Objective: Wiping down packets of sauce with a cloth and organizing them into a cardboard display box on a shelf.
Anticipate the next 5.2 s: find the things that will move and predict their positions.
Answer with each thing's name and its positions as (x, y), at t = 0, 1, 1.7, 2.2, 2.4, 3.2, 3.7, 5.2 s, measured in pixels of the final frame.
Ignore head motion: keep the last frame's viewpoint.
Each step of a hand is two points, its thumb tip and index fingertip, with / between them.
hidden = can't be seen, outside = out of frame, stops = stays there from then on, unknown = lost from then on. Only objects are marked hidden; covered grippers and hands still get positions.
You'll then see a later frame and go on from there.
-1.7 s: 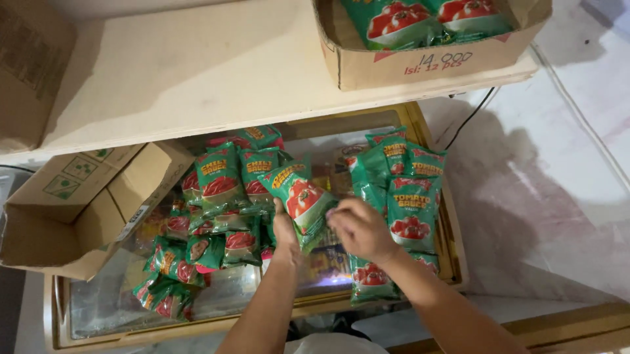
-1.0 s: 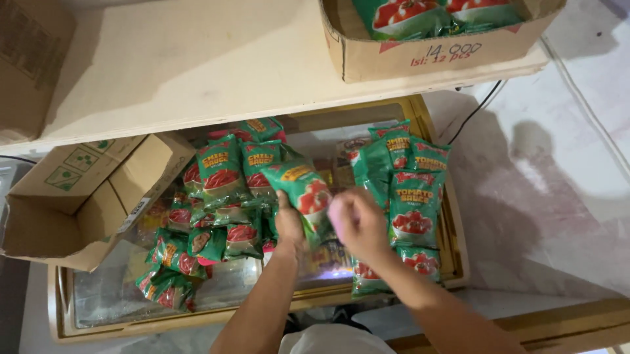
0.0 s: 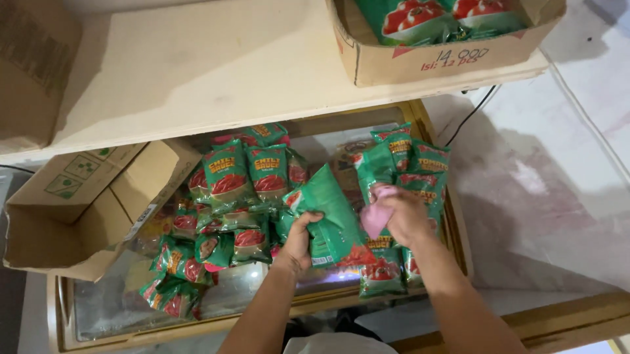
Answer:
pink cloth: (377, 213) (368, 211) (335, 262) (314, 295) (338, 240) (324, 183) (348, 171) hidden
green tomato sauce packet: (330, 218) (331, 216) (332, 188) (328, 189) (328, 191) (337, 205) (340, 194) (331, 187)
left hand: (319, 216)/(332, 214) (320, 197)/(309, 187) (315, 166)/(323, 167) (308, 168)/(316, 172) (308, 171)/(316, 174) (323, 188)/(329, 183) (323, 173)/(337, 173) (303, 168)/(328, 170)
right hand: (382, 200)/(378, 187) (364, 211)/(362, 213) (317, 310)/(314, 320) (320, 310)/(305, 295) (330, 249)/(324, 232) (334, 195)/(320, 188) (350, 192)/(342, 180) (361, 179)/(341, 177)

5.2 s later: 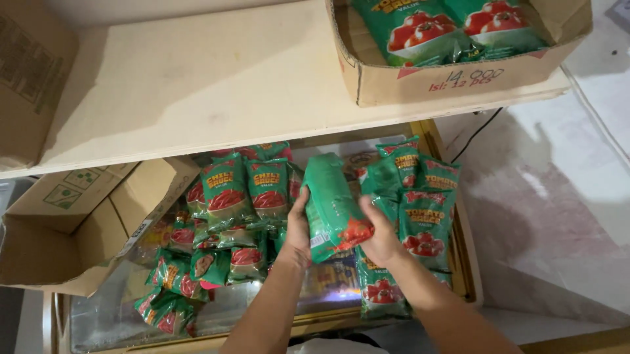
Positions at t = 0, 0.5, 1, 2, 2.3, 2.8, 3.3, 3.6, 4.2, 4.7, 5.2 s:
pink cloth: hidden hidden hidden hidden hidden hidden outside outside (312, 13) (314, 30) (293, 25)
green tomato sauce packet: (333, 206) (326, 210) (346, 224) (366, 198) (378, 186) (418, 57) outside (374, 23) (381, 49) (389, 48) (380, 43)
left hand: (302, 187)/(329, 188) (319, 194)/(316, 180) (314, 181)/(298, 182) (354, 145)/(360, 149) (358, 123)/(363, 126) outside outside outside (393, 15)/(370, 9) (401, 7)/(381, 8) (352, 19)/(347, 24)
right hand: (364, 200)/(343, 196) (342, 204)/(357, 180) (360, 202)/(342, 205) (377, 241)/(348, 224) (404, 240)/(382, 213) (478, 117)/(439, 105) (427, 11)/(427, 24) (395, 47)/(415, 63) (414, 46)/(412, 27) (417, 39)/(410, 26) (412, 77)/(421, 66)

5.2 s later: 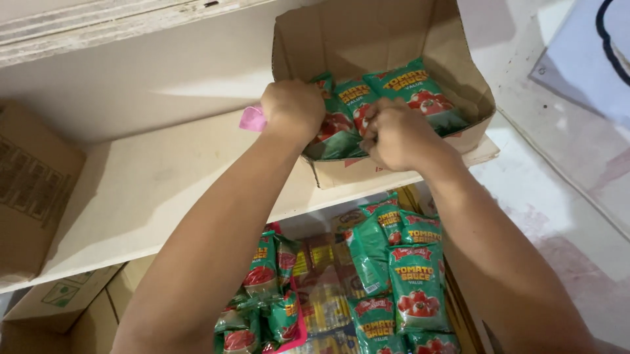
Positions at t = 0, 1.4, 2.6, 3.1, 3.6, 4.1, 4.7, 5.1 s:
pink cloth: (253, 118) hidden hidden hidden (376, 286) (364, 247) (330, 287) (346, 266)
green tomato sauce packet: (332, 123) (315, 119) stops
green tomato sauce packet: (377, 327) (377, 327) (352, 325) (338, 297) (328, 297) (337, 300) (325, 290) (352, 290)
left hand: (304, 106)/(302, 110) (337, 248)/(336, 243) (344, 311)/(351, 301) (336, 303)/(338, 293) (327, 311)/(327, 289) (333, 316)/(337, 308) (302, 281)/(311, 285) (310, 279)/(330, 269)
right hand: (366, 148)/(372, 138) (373, 250)/(370, 225) (349, 310)/(347, 287) (355, 291)/(335, 303) (385, 278)/(377, 274) (353, 256)/(349, 239) (333, 292)/(323, 274) (357, 263)/(321, 271)

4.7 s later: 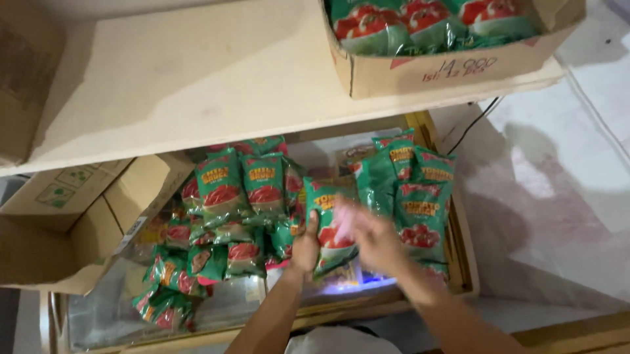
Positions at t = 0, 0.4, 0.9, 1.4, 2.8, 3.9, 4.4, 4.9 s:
pink cloth: (345, 218) (363, 200) (385, 177) (358, 183) (367, 182) (357, 203) (338, 170) (369, 219)
green tomato sauce packet: (333, 224) (372, 221) (361, 227) (346, 224) (336, 226) (311, 198) (312, 203) (293, 190)
left hand: (311, 213)/(318, 219) (327, 208)/(345, 202) (355, 225)/(360, 226) (352, 228)/(337, 194) (310, 205)/(332, 203) (274, 199)/(302, 183) (283, 203)/(314, 189) (248, 193)/(277, 172)
right hand: (348, 223)/(338, 206) (381, 195)/(341, 200) (399, 175)/(387, 158) (337, 225)/(329, 196) (368, 205)/(359, 188) (346, 226)/(344, 202) (321, 210)/(311, 190) (361, 235)/(357, 215)

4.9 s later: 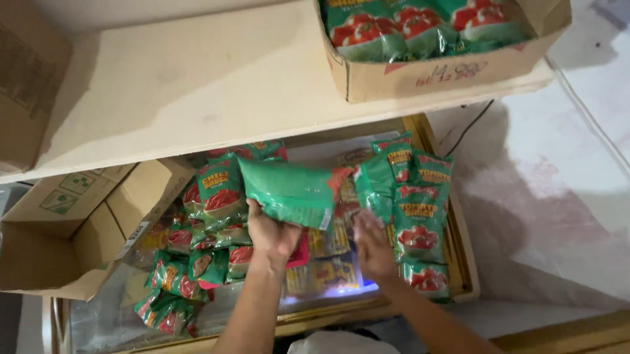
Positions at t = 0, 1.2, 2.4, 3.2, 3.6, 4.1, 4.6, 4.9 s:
pink cloth: (367, 222) (334, 236) hidden (348, 201) (333, 241) (377, 188) (430, 48) (422, 26)
green tomato sauce packet: (292, 193) (298, 200) (334, 227) (338, 233) (370, 235) (428, 179) (497, 21) outside
left hand: (249, 196)/(277, 177) (261, 209)/(283, 185) (299, 194)/(328, 194) (292, 187)/(323, 181) (329, 191)/(340, 209) (401, 122)/(404, 112) outside outside
right hand: (360, 238)/(356, 218) (332, 261)/(329, 231) (354, 206)/(333, 209) (361, 215)/(337, 219) (383, 235)/(382, 230) (474, 217)/(459, 172) (551, 55)/(574, 20) (529, 23)/(543, 3)

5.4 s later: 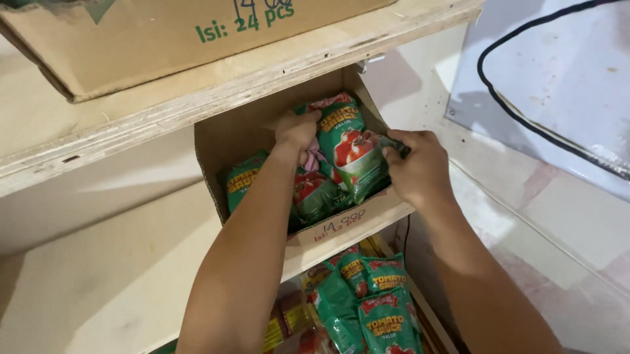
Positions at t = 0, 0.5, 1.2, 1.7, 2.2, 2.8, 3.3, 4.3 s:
pink cloth: (312, 155) (307, 162) (332, 193) (378, 250) (355, 317) (343, 327) outside outside
green tomato sauce packet: (349, 146) (346, 145) (354, 139) (365, 158) stops
green tomato sauce packet: (337, 310) (337, 310) (337, 310) (337, 310) (339, 309) (335, 297) outside outside
left hand: (317, 109)/(310, 116) (308, 125)/(304, 122) (336, 129)/(331, 131) (374, 215)/(382, 209) (331, 335)/(333, 327) outside outside/(334, 353) outside
right hand: (384, 152)/(389, 134) (347, 174)/(348, 149) (346, 165)/(345, 139) (353, 264)/(394, 207) (360, 308)/(347, 295) (351, 326)/(343, 303) outside outside

